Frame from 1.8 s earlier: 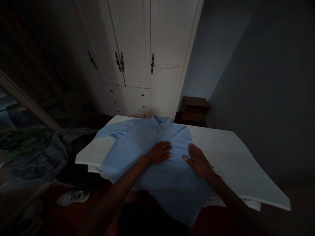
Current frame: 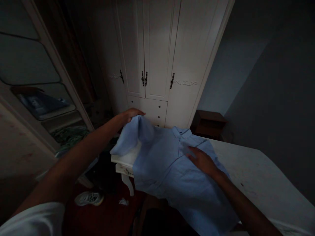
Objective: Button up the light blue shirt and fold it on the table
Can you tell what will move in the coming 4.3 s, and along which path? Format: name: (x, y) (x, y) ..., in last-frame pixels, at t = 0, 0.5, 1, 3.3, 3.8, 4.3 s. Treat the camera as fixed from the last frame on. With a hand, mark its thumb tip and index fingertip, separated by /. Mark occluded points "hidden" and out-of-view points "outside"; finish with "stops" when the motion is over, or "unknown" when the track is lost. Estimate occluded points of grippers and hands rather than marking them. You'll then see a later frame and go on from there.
left hand: (145, 115)/(144, 116) (154, 115)/(156, 114) unknown
right hand: (187, 156)/(185, 150) (148, 148)/(156, 140) (173, 140)/(172, 142) (155, 131)/(158, 131) unknown

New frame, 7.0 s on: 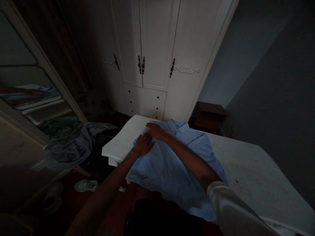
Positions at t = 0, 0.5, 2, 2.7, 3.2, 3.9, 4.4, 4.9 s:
left hand: (153, 142)/(152, 135) (150, 145)/(142, 137) (158, 138)/(154, 131) (149, 158)/(147, 147) (132, 184)/(129, 174) (137, 184)/(130, 171) (136, 180)/(133, 180) (133, 215)/(135, 196)
right hand: (148, 131)/(146, 127) (148, 129)/(148, 124) (203, 153)/(206, 146) (218, 187)/(217, 171) (230, 228)/(227, 214) (217, 224)/(222, 208) (207, 224)/(207, 217) outside/(199, 225)

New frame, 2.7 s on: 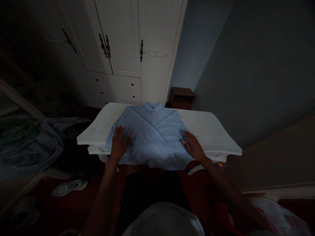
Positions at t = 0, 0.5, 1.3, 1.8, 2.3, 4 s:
left hand: (129, 136)/(125, 128) (117, 163)/(113, 157) (122, 163)/(113, 155) (121, 161)/(118, 161) (122, 183)/(122, 171) (119, 173)/(130, 168)
right hand: (184, 142)/(183, 133) (192, 165)/(191, 159) (186, 167)/(189, 157) (180, 170)/(180, 167) (177, 184)/(174, 170) (180, 167)/(178, 170)

